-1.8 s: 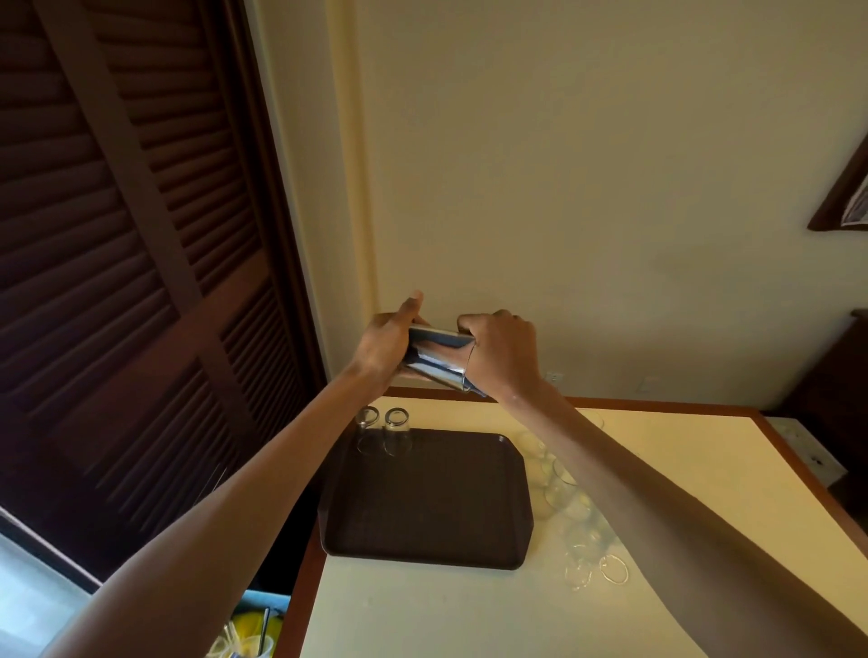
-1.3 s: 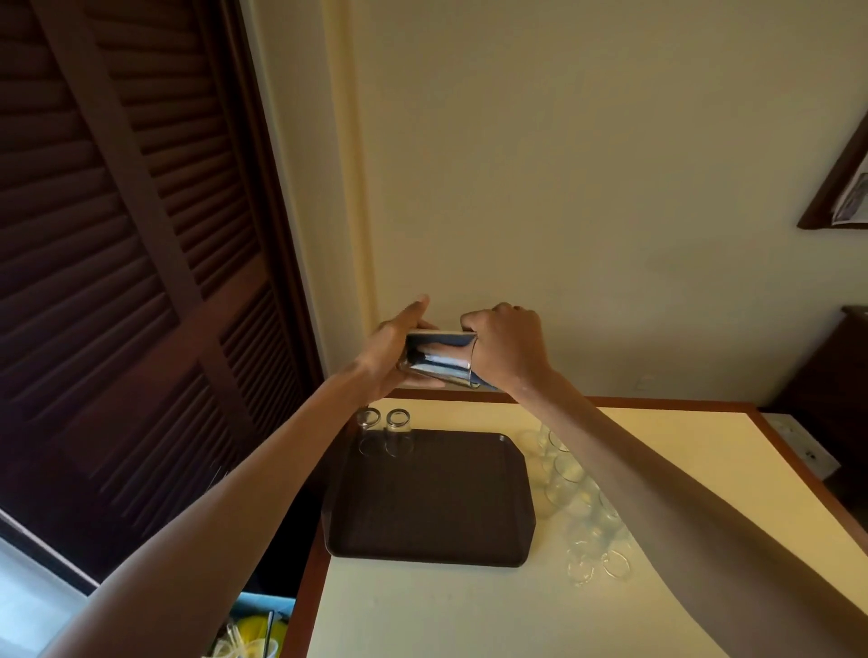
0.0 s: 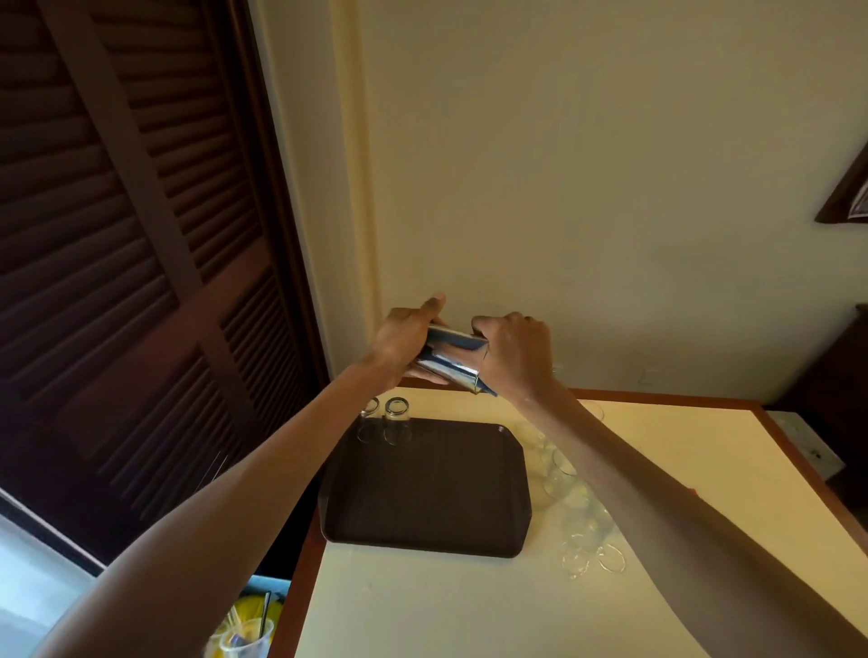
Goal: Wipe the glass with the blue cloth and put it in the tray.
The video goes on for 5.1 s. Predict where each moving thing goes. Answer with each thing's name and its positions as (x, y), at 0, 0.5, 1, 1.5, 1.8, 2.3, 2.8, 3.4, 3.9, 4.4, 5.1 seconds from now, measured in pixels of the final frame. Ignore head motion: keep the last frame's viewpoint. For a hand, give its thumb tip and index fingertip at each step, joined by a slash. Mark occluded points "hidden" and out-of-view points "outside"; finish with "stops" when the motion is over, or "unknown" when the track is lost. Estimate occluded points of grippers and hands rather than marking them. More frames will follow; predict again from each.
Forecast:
blue cloth: (457, 364) (460, 366) (463, 367) (463, 376) (455, 363) (450, 367) (460, 385) (470, 411) (484, 434) (474, 438) (481, 451)
clear drinking glass: (450, 355) (452, 354) (456, 349) (450, 349) (446, 358) (441, 358) (447, 346) (425, 346) (420, 401) (427, 417) (427, 420)
left hand: (439, 295)/(447, 335) (437, 298)/(449, 333) (437, 291)/(451, 319) (440, 297)/(445, 325) (436, 312)/(440, 339) (440, 312)/(443, 337) (452, 308)/(441, 326) (424, 315)/(408, 312) (433, 386)/(416, 371) (439, 421)/(432, 395) (438, 427)/(435, 392)
right hand: (448, 333)/(488, 348) (474, 346)/(484, 354) (462, 351)/(466, 368) (446, 348)/(446, 376) (467, 343)/(489, 356) (462, 341)/(481, 361) (437, 348)/(431, 370) (461, 385)/(455, 406) (486, 420)/(484, 420) (480, 437)/(479, 428) (476, 419)/(477, 438)

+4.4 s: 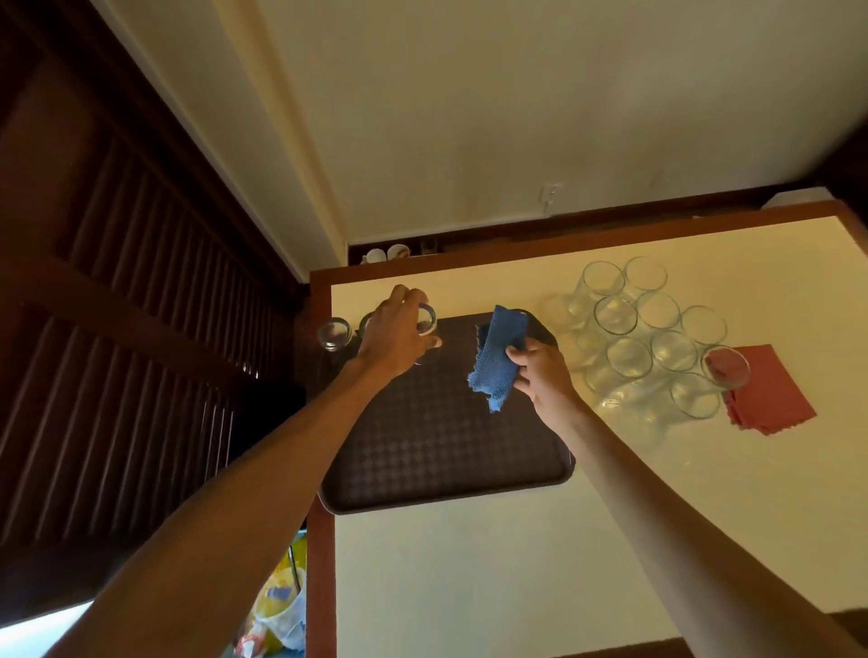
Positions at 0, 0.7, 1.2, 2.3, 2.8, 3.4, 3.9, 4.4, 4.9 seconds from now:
blue cloth: (496, 357) (513, 382) (646, 374) (863, 379) (736, 351) (631, 325) (556, 238) (455, 270) (466, 165)
clear drinking glass: (621, 403) (621, 403) hidden (581, 384) (589, 296) (461, 233) (433, 227) (419, 207) (422, 216)
left hand: (442, 341)/(424, 302) (441, 347)/(426, 295) (526, 337)/(522, 310) (719, 442)/(702, 376) (754, 357)/(711, 284) (580, 274)/(518, 188) (507, 186)/(509, 208) (403, 175)/(480, 204) (394, 164)/(477, 177)
right hand: (505, 353)/(501, 341) (500, 339)/(503, 360) (651, 343)/(635, 360) outside/(846, 358) (779, 302)/(718, 331) (681, 260)/(627, 287) (579, 161)/(528, 213) (468, 280)/(492, 189) (460, 154)/(464, 152)

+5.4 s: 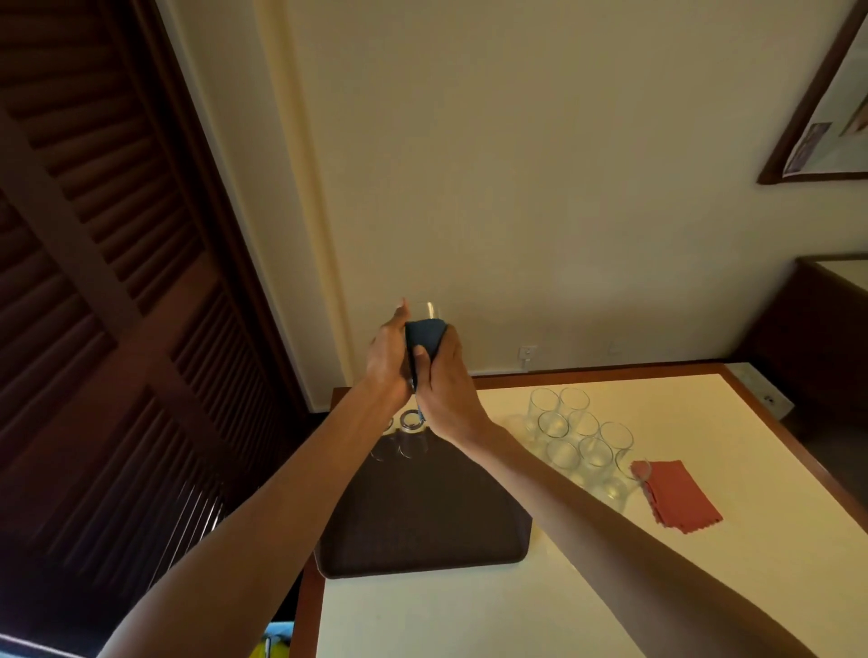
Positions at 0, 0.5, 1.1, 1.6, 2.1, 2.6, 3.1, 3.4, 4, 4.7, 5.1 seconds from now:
blue cloth: (423, 342) (424, 361) (430, 336) (432, 307) (432, 364) (452, 308) (444, 324) (462, 309) (452, 307) (442, 319) (459, 318)
clear drinking glass: (422, 341) (410, 336) (419, 333) (424, 328) (425, 318) (438, 326) (439, 324) (447, 325) (447, 325) (434, 319) (450, 317)
left hand: (406, 299)/(428, 329) (413, 279)/(410, 314) (400, 289)/(431, 311) (403, 294)/(435, 310) (414, 283)/(433, 303) (412, 297)/(439, 304) (422, 300)/(445, 312) (429, 303)/(456, 310) (429, 289)/(452, 306) (419, 282)/(432, 306) (437, 275)/(460, 297)
right hand: (420, 345)/(429, 332) (434, 315)/(402, 342) (444, 291)/(413, 320) (423, 306)/(444, 291) (444, 315)/(412, 345) (457, 279)/(445, 302) (440, 318)/(443, 314) (468, 287)/(458, 304) (448, 300)/(454, 297) (443, 308)/(440, 318) (475, 268)/(442, 307)

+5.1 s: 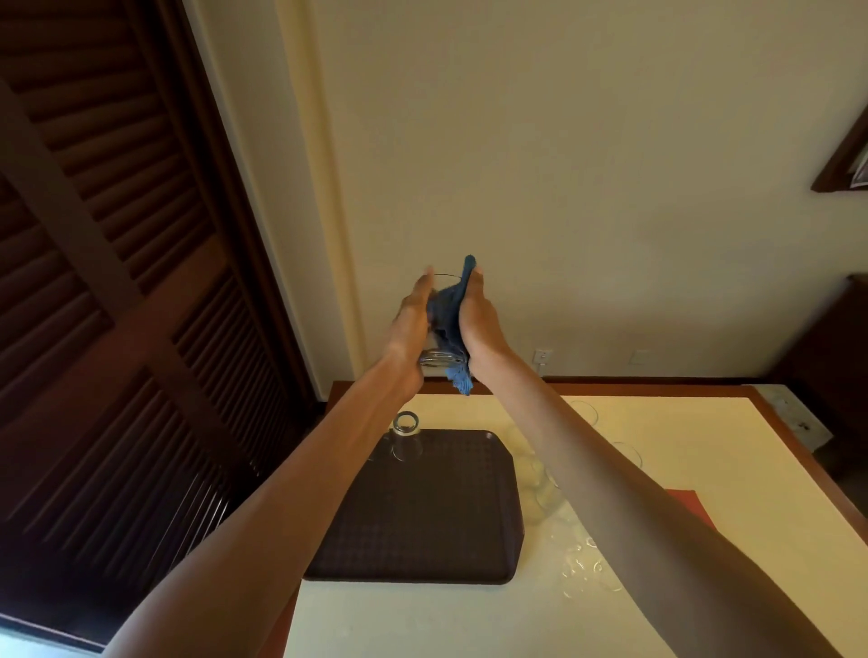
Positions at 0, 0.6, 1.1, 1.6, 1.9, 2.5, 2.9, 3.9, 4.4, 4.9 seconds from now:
blue cloth: (452, 323) (440, 283) (431, 345) (449, 314) (436, 328) (444, 308) (425, 330) (435, 318) (449, 339) (458, 279)
clear drinking glass: (441, 322) (426, 318) (425, 309) (434, 320) (428, 317) (429, 320) (416, 313) (425, 318) (435, 313) (443, 303)
left hand: (428, 275)/(454, 300) (406, 279)/(436, 293) (415, 262)/(430, 291) (408, 267)/(444, 290) (401, 262)/(422, 282) (396, 270)/(439, 286) (393, 264)/(407, 297) (418, 272)/(426, 298) (435, 253)/(428, 280) (417, 256)/(451, 275)
right hand: (473, 269)/(435, 309) (433, 268)/(442, 276) (440, 293)/(418, 322) (466, 257)/(424, 296) (456, 272)/(419, 310) (464, 256)/(419, 292) (432, 297)/(416, 322) (432, 304)/(428, 309) (460, 275)/(419, 316) (461, 244)/(451, 277)

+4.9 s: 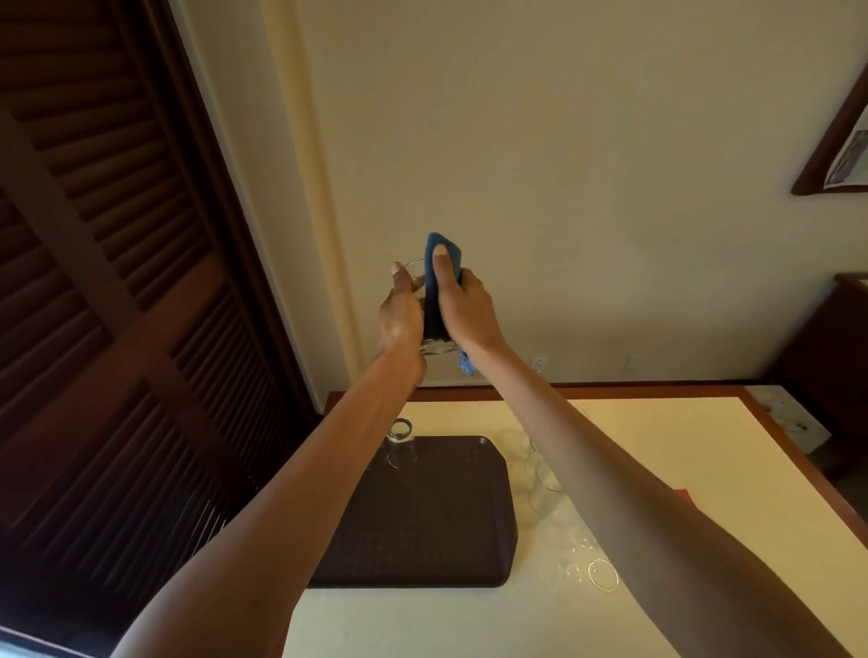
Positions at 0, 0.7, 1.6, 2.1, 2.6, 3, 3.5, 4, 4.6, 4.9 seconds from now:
blue cloth: (438, 285) (430, 283) (428, 324) (413, 371) (441, 334) (436, 347) stops
clear drinking glass: (425, 308) (415, 312) (412, 320) (398, 304) (407, 321) (396, 322) stops
left hand: (398, 264)/(433, 282) (393, 275)/(426, 291) (409, 262)/(423, 283) (399, 254)/(387, 275) (394, 281)/(400, 323) (392, 285)/(389, 313) (376, 291)/(386, 320) (382, 296)/(392, 327) (386, 291)/(390, 318) (381, 296)/(392, 327)
right hand: (439, 252)/(433, 283) (426, 266)/(428, 281) (440, 273)/(417, 313) (433, 307)/(394, 346) (447, 294)/(434, 308) (440, 299)/(412, 338) (434, 293)/(421, 340) (440, 300)/(428, 348) stops

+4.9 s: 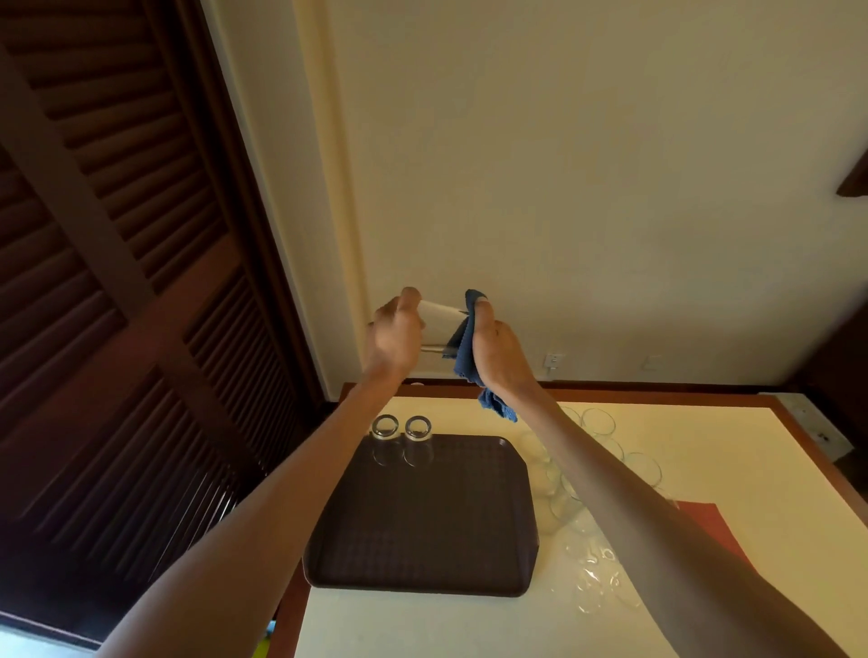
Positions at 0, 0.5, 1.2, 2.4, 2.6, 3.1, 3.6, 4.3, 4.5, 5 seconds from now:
blue cloth: (469, 350) (471, 360) (504, 464) (458, 504) (440, 489) (410, 431) (410, 421) (418, 441) (426, 455) (445, 488)
clear drinking glass: (433, 328) (432, 339) (428, 455) (415, 520) stops
left hand: (416, 293)/(424, 326) (418, 298)/(424, 326) (432, 419)/(406, 426) (447, 455)/(447, 455) (436, 455)/(432, 458) (390, 406)/(380, 411) (387, 438)/(394, 399) (395, 423)/(387, 425) (408, 437)/(413, 433) (388, 456)/(394, 452)
right hand: (479, 298)/(461, 344) (475, 313)/(454, 350) (522, 415)/(489, 445) (465, 466)/(454, 478) (444, 449)/(428, 461) (435, 440)/(434, 428) (420, 439)/(432, 401) (438, 439)/(449, 457) (420, 467)/(438, 466) (435, 497)/(434, 501)

